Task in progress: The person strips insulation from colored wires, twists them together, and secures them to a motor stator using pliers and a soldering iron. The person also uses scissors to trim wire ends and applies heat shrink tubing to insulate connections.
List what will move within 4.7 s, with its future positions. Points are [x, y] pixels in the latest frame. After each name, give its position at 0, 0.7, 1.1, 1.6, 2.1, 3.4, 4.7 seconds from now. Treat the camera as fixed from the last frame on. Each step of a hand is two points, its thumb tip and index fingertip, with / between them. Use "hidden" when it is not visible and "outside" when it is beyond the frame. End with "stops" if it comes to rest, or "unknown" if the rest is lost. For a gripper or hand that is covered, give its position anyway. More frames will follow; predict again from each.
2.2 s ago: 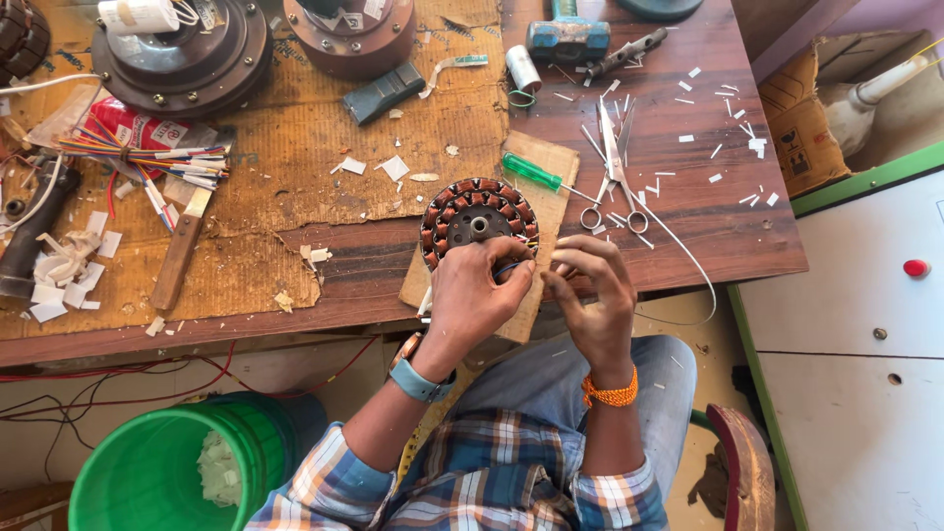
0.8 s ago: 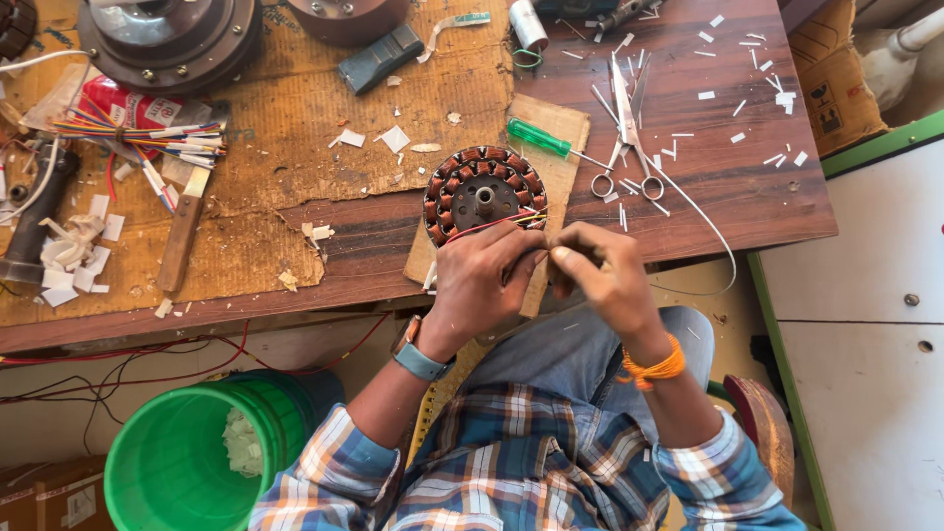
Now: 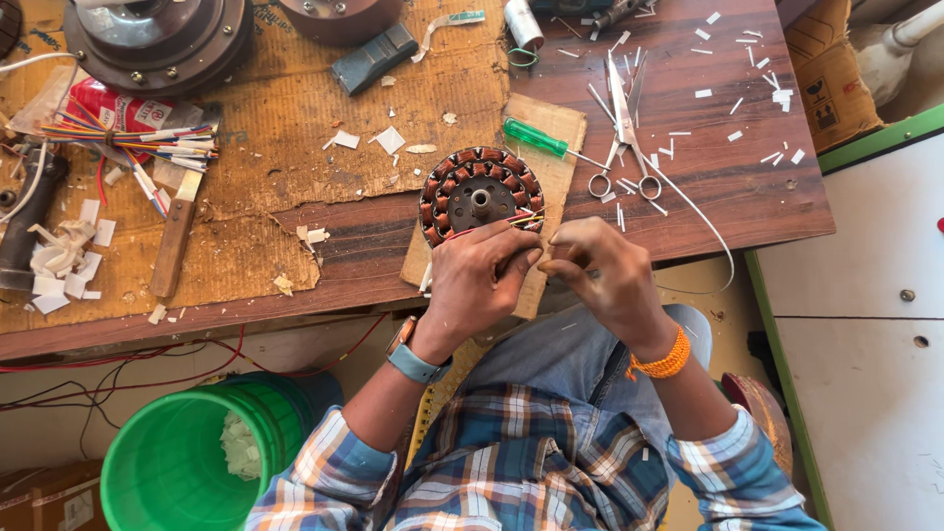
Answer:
steel scissors: [624, 133] [624, 133] [624, 133] [624, 133] [624, 133] [638, 187] [510, 303]
long white sleeving tube: [710, 224] [710, 224] [710, 224] [710, 224] [732, 242] [583, 68] [583, 68]
colored stator lead wires: [487, 226] [512, 222] [485, 230] [486, 226] [491, 225] [483, 223] [468, 223]
left hand: [535, 254]/[536, 246] [530, 254]/[538, 234] [540, 260]/[545, 247] [534, 258]/[539, 244] [540, 262]/[540, 250] [536, 258]/[532, 241] [509, 261]/[509, 245]
right hand: [545, 264]/[558, 240] [551, 257]/[562, 236] [562, 255]/[554, 265] [578, 253]/[578, 257] [760, 263]/[766, 252] [653, 236]/[675, 205] [495, 363]/[513, 321]

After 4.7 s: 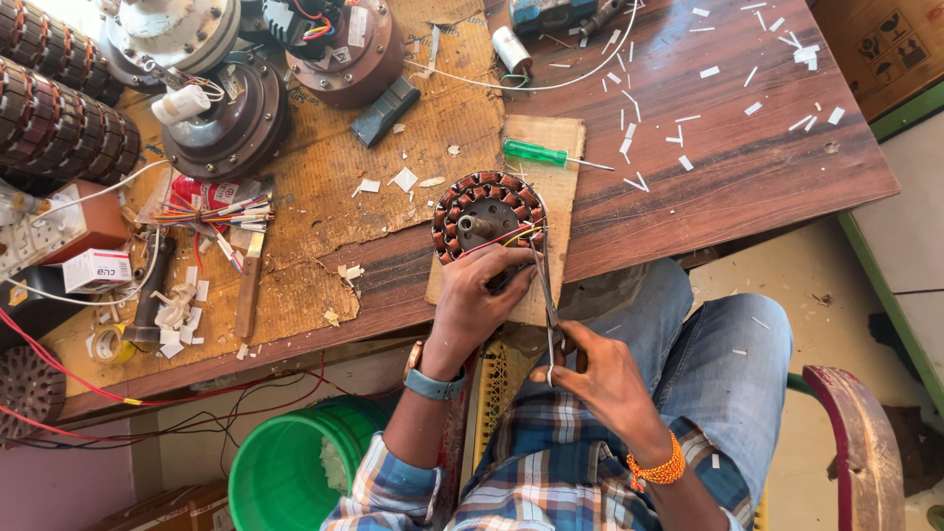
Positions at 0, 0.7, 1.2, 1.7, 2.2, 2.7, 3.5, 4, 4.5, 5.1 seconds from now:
steel scissors: [552, 313] [549, 318] [587, 294] [562, 290] [563, 291] [584, 311] [563, 324] [568, 316] [566, 321] [575, 315]
colored stator lead wires: [490, 242] [486, 246] [489, 243] [493, 240] [491, 243] [492, 244] [446, 289] stops
left hand: [534, 273]/[532, 258] [530, 274]/[526, 261] [536, 242]/[534, 217] [548, 252]/[544, 236] [545, 258]/[539, 247] [543, 255]/[537, 232] [525, 227]/[519, 221] [532, 236]/[526, 229] stops
right hand: [539, 374]/[556, 330] [537, 379]/[552, 345] [560, 369]/[576, 307] [548, 359]/[567, 307] [560, 361]/[575, 323] [585, 365]/[597, 355] [574, 416]/[554, 379] [566, 392]/[554, 349] [570, 414]/[555, 374] [580, 402]/[559, 369]

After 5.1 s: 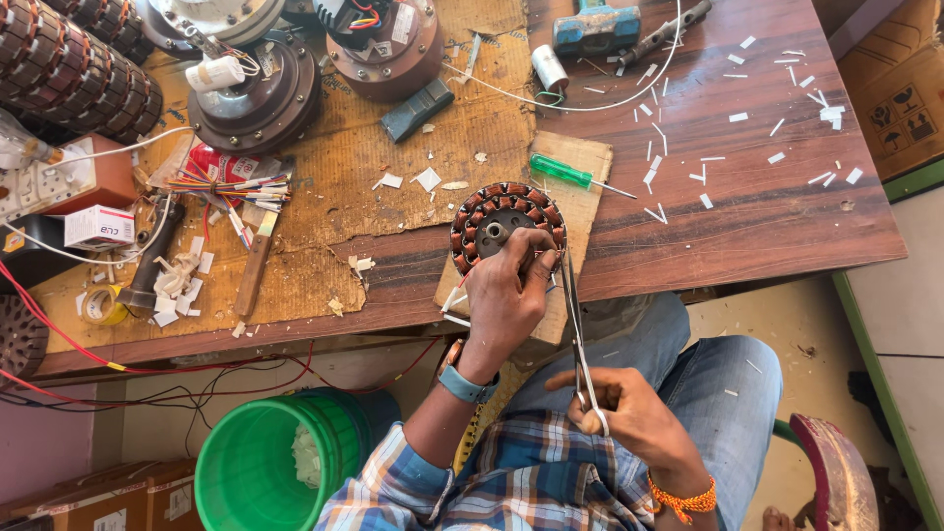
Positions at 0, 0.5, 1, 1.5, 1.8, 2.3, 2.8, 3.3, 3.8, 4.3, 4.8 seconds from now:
steel scissors: [577, 336] [569, 323] [565, 317] [593, 318] [739, 262] [694, 171] [696, 185] stops
colored stator lead wires: [453, 298] [453, 296] [454, 295] [454, 296] [456, 294] [491, 253] [479, 262] [438, 256] [449, 245] [450, 272] [451, 286]
left hand: [551, 253]/[546, 244] [548, 262]/[552, 247] [547, 263]/[549, 246] [564, 270]/[557, 260] [547, 252]/[553, 242] [423, 341]/[411, 315] [448, 291]/[433, 284] [430, 274]/[419, 266] [439, 262]/[430, 241] [441, 285]/[434, 272] [444, 275]/[445, 288]
right hand: [574, 424]/[553, 388] [552, 390]/[573, 352] [549, 382]/[570, 355] [573, 378]/[580, 356] [725, 325]/[765, 277] [725, 196]/[716, 173] [642, 361]/[629, 333] [443, 253]/[437, 246] [458, 238]/[459, 243] [464, 274]/[463, 270] [461, 293]/[464, 283]

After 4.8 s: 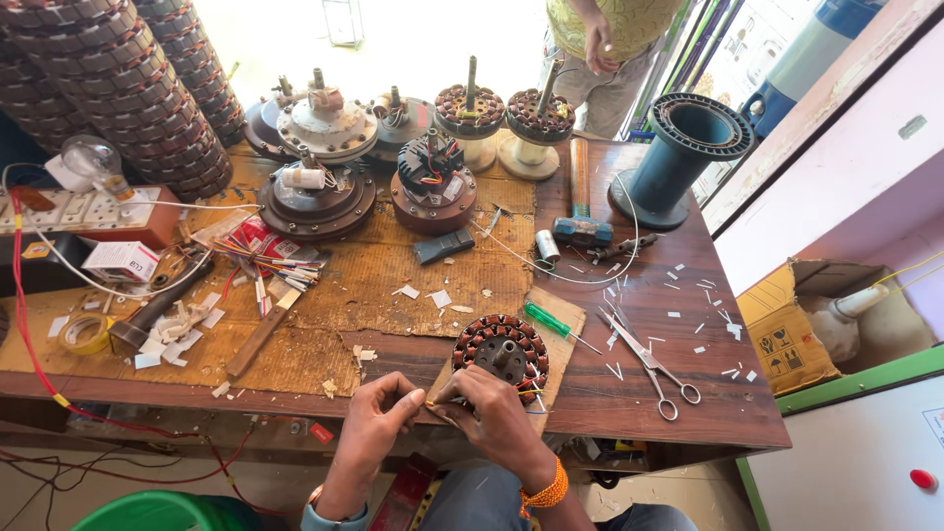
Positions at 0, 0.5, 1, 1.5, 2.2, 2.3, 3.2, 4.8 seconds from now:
left hand: [422, 392]/[418, 405] [431, 405]/[429, 383] [434, 404]/[432, 392] [421, 412]/[432, 414] [432, 417]/[436, 398] [429, 415]/[430, 402] [433, 384]/[423, 414] [451, 397]/[442, 400]
right hand: [441, 410]/[447, 400] [438, 403]/[437, 390] [444, 403]/[446, 405] [441, 416]/[445, 403] [446, 414]/[448, 415] [445, 415]/[447, 414] [447, 407]/[447, 392] [458, 385]/[462, 385]

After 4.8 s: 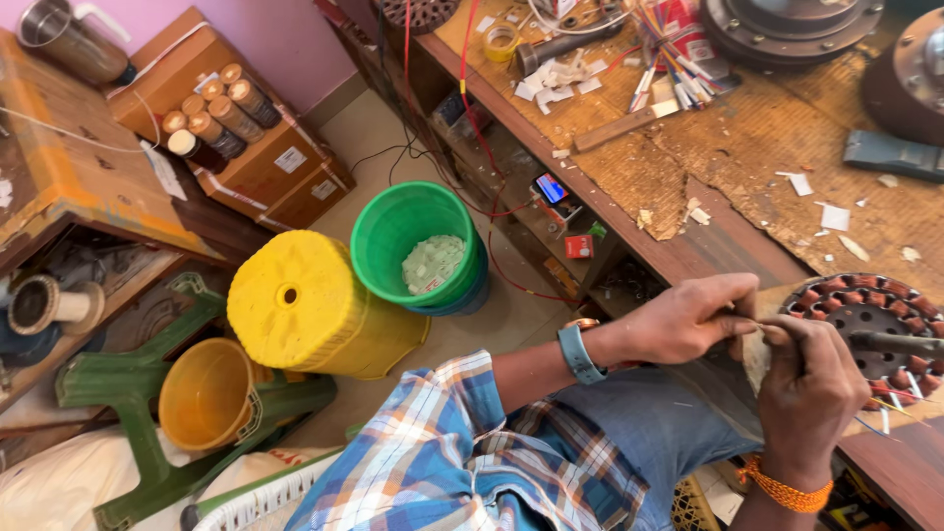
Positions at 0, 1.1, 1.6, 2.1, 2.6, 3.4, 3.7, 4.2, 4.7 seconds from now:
colored stator lead wires: [761, 324] hidden [777, 387] [778, 365] [871, 449] stops
dark test lead with yellow tape band: hidden hidden [401, 146] [420, 135] [472, 137] [515, 155] [528, 202] [512, 196] hidden
left hand: [752, 325]/[738, 319] [400, 58]/[360, 13] [419, 129]/[424, 122] [442, 115]/[432, 117] [479, 82]/[494, 95] [443, 8]/[474, 26] [458, 263]/[520, 189] [527, 249]/[545, 231] [488, 145]/[509, 181]
right hand: [772, 322]/[775, 325] [834, 358]/[825, 349] [814, 360]/[813, 349] [802, 336]/[805, 325] [576, 293]/[579, 267] [481, 253]/[479, 252] [505, 228]/[499, 223] [533, 237]/[548, 212] [568, 330]/[562, 262]

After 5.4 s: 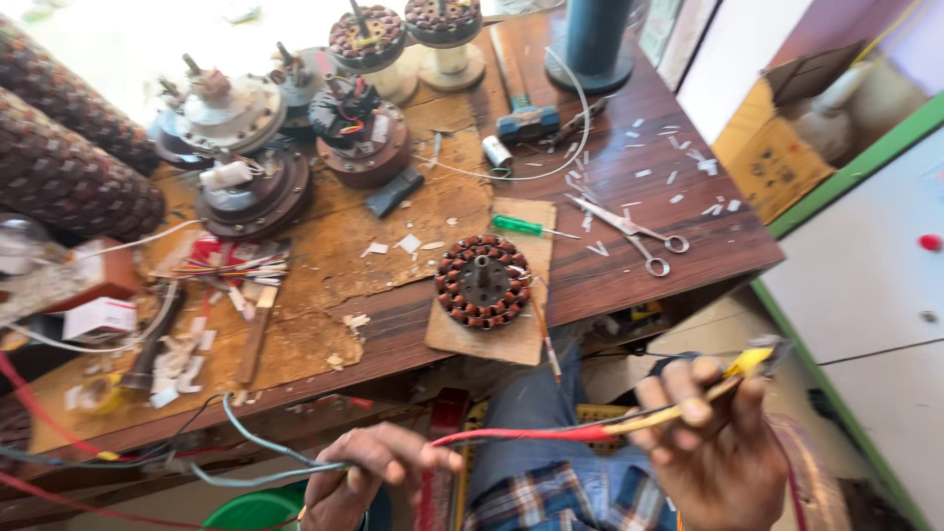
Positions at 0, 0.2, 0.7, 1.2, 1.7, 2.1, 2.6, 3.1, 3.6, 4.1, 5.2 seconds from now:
red test lead with yellow-taped clip: [708, 392] [701, 249] [585, 236] [595, 277] stops
dark test lead with yellow tape band: hidden hidden [484, 377] [522, 414] [482, 493] [481, 497] [487, 503] [483, 504] [493, 528] [481, 503] [482, 500]
left hand: [353, 476]/[397, 475] [409, 387]/[446, 388] [450, 391]/[483, 365] [512, 432]/[496, 471] [628, 441]/[646, 439] [630, 496]/[644, 486] [639, 471]/[647, 430] [605, 444]/[616, 446] [582, 438]/[589, 444] [437, 369]/[433, 354] [590, 436]/[594, 415]
right hand: [762, 380]/[706, 377] [771, 194]/[689, 205] [611, 192]/[595, 213] [738, 295]/[722, 296] [636, 439]/[627, 405] [812, 369]/[766, 337] [692, 419]/[679, 408] [622, 447]/[614, 442] [606, 455]/[608, 448] [629, 426]/[636, 408] [631, 389]/[637, 377]

